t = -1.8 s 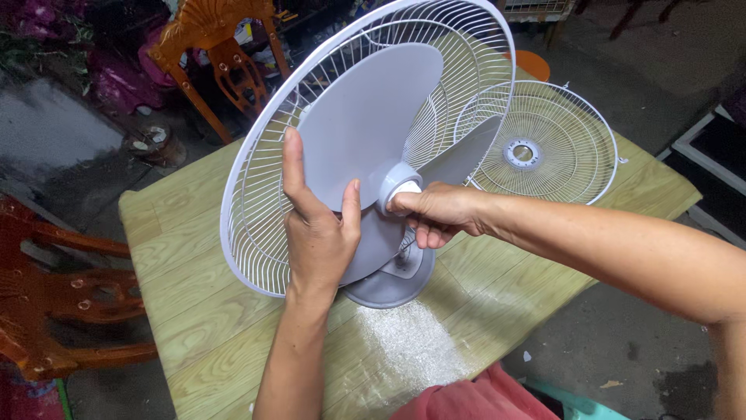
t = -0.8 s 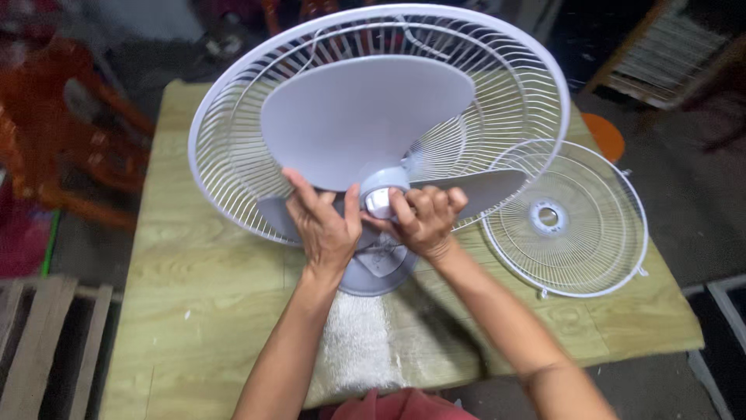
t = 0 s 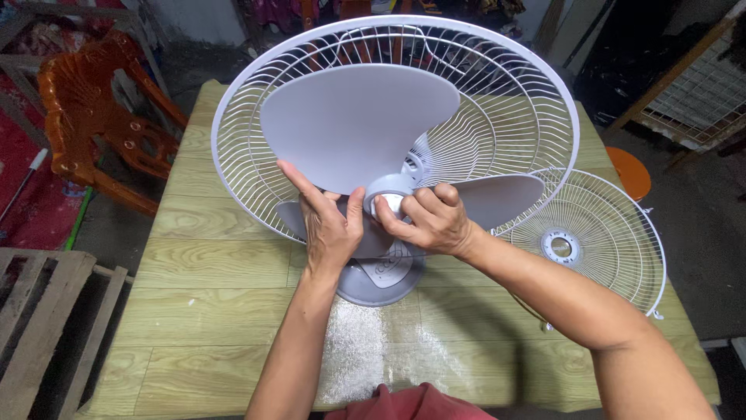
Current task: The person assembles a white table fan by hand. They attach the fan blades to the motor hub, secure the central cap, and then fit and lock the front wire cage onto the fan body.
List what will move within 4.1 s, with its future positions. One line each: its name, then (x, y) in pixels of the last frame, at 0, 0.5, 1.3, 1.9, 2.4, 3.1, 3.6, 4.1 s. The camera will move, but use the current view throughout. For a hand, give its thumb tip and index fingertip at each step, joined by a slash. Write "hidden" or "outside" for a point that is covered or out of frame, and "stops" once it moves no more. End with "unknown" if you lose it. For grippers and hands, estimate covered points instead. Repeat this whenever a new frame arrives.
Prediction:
white front wire fan cage: (575, 247) (575, 247) (575, 247) (571, 253) (559, 257) (613, 249) (644, 244) (653, 235)
white round blade cap: (388, 207) (390, 210) (409, 211) stops
white table fan body: (393, 152) (397, 155) (402, 185) stops
left hand: (361, 192)/(284, 167) (364, 195)/(286, 166) (433, 238)/(441, 225) (524, 303)/(542, 294) (503, 306)/(503, 305) (605, 266)/(596, 256) (572, 183)/(569, 187) (582, 172)/(573, 176)
right hand: (385, 212)/(377, 205) (391, 214)/(377, 209) (468, 241)/(471, 223) (550, 327)/(562, 318) (531, 343)/(541, 329) (646, 283)/(710, 270) outside outside

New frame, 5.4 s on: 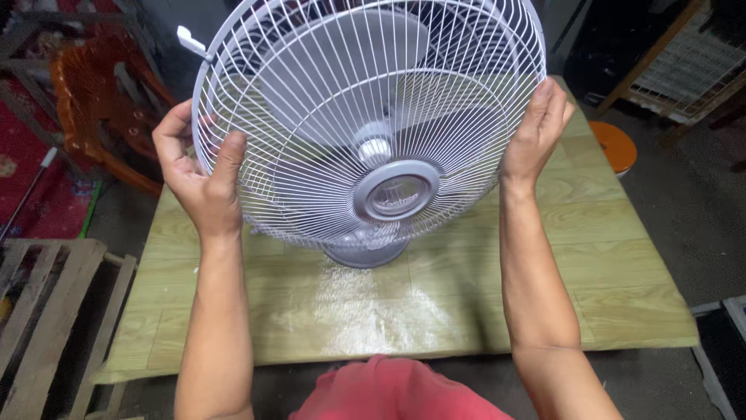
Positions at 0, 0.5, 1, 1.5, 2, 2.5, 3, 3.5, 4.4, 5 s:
white front wire fan cage: (371, 114) (377, 131) (370, 140) (371, 132) (372, 132) (370, 127) (366, 116) (364, 127) (367, 141) (369, 137)
white table fan body: (368, 123) (368, 123) (368, 123) (368, 123) (368, 123) (368, 123) (368, 123) (368, 123) (374, 147) (377, 143)
left hand: (242, 138)/(194, 108) (254, 181)/(210, 147) (257, 182)/(213, 151) (256, 161)/(205, 127) (259, 151)/(207, 112) (254, 138)/(206, 103) (253, 122)/(212, 97) (252, 122)/(209, 98) (248, 117)/(211, 85) (300, 118)/(229, 77)
right hand: (545, 88)/(528, 84) (539, 132)/(533, 106) (527, 143)/(519, 121) (534, 138)/(525, 115) (536, 135)/(526, 114) (535, 129)/(526, 110) (527, 127)/(524, 115) (525, 126)/(522, 118) (533, 125)/(518, 124) (513, 102)/(528, 91)

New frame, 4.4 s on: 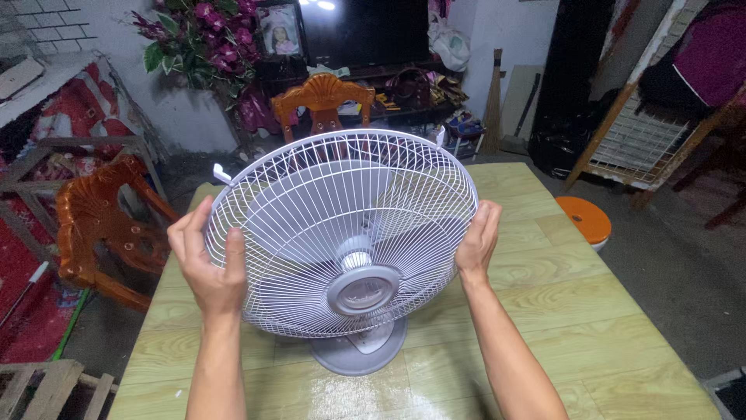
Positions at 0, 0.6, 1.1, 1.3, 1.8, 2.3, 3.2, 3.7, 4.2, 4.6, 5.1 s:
left hand: (239, 228)/(209, 203) (284, 224)/(224, 196) (283, 225)/(224, 198) (283, 226)/(222, 199) (343, 177)/(325, 142) (394, 142)/(378, 141) (225, 237)/(197, 214) (285, 278)/(214, 218) (224, 202)/(219, 205) (213, 202)/(201, 201) (255, 279)/(193, 247)
right hand: (486, 208)/(475, 207) (462, 195)/(475, 183) (429, 153)/(438, 146) (437, 144)/(438, 149) (433, 147)/(437, 152) (432, 150)/(437, 156) (437, 145)/(446, 150) (444, 141)/(452, 147) (449, 138)/(456, 147) (450, 135)/(457, 145) (459, 143)/(465, 150)

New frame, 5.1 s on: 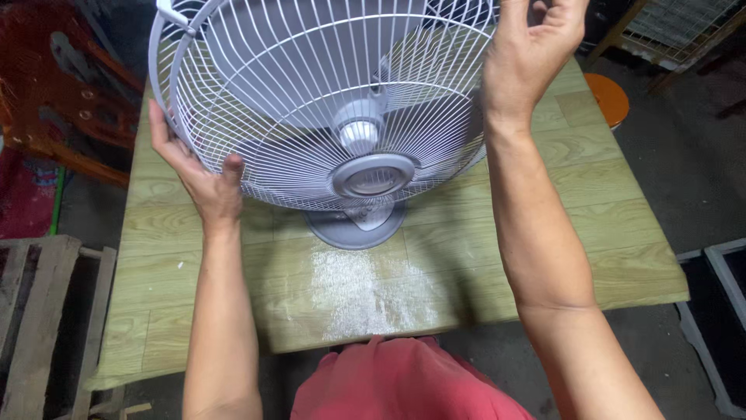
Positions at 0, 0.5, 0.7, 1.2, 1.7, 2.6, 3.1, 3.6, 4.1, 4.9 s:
white front wire fan cage: (338, 93) (337, 100) (334, 98) (338, 81) (337, 107) (343, 99) (344, 96) (342, 105) (348, 111) (355, 109)
white table fan body: (343, 110) (343, 110) (343, 110) (346, 100) (345, 114) (352, 109) (354, 109) (351, 115) (354, 119) (359, 124)
left hand: (235, 158)/(153, 113) (233, 157)/(165, 113) (213, 140)/(168, 106) (206, 118)/(152, 96) (203, 113)/(169, 86) (207, 124)/(180, 110) (205, 124)/(176, 109) (206, 126)/(177, 105) (205, 127)/(172, 105) (210, 122)/(173, 95)
right hand: outside outside/(527, 40) outside/(532, 31) outside outside (448, 72)/outside (462, 72)/outside outside outside/(474, 9) outside/(489, 9)

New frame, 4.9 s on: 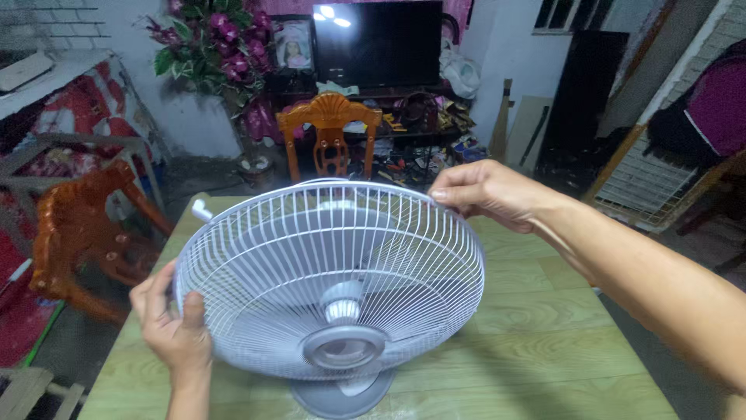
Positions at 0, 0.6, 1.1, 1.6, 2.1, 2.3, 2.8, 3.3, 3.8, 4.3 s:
white front wire fan cage: (330, 280) (332, 279) (331, 276) (331, 282) (297, 283) (293, 284) (288, 288) (298, 285) stops
white table fan body: (333, 292) (332, 294) (330, 292) (320, 297) (283, 299) (278, 300) (273, 302) (287, 297) stops
left hand: (202, 292)/(177, 264) (200, 297)/(175, 269) (201, 292)/(172, 266) (206, 289)/(181, 262) (201, 292)/(174, 261) (203, 288)/(175, 260) (201, 288)/(174, 260) (202, 288)/(176, 258) (184, 204)/(203, 226) (198, 216)/(207, 233)
right hand: (436, 195)/(436, 206) (425, 158)/(424, 182) (411, 186)/(404, 178) (214, 240)/(204, 205) (183, 290)/(148, 216) (174, 298)/(151, 214) (167, 304)/(165, 203) (267, 207)/(255, 189) (257, 209)/(241, 195) (258, 207)/(247, 194)

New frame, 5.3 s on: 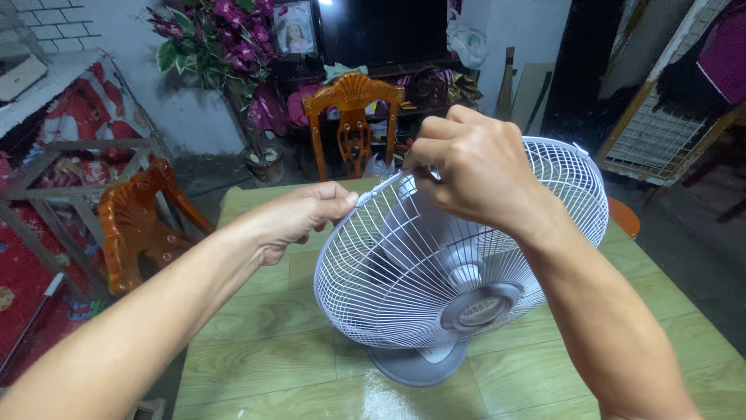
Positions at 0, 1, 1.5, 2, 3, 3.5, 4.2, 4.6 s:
white front wire fan cage: (462, 245) (463, 262) (469, 255) (489, 254) (445, 247) stops
white table fan body: (452, 255) (467, 270) (476, 266) (498, 266) (456, 257) stops
left hand: (357, 200)/(351, 217) (389, 195)/(387, 177) (371, 198)/(374, 185) (392, 196)/(399, 180) (591, 200)/(579, 179) (585, 198)/(576, 183) stops
right hand: (423, 174)/(419, 169) (412, 187)/(403, 178) (571, 166)/(557, 172) (557, 177)/(560, 186) (557, 280)/(536, 274) (555, 274)/(528, 269) (558, 270)/(522, 262) (554, 273)/(522, 265)

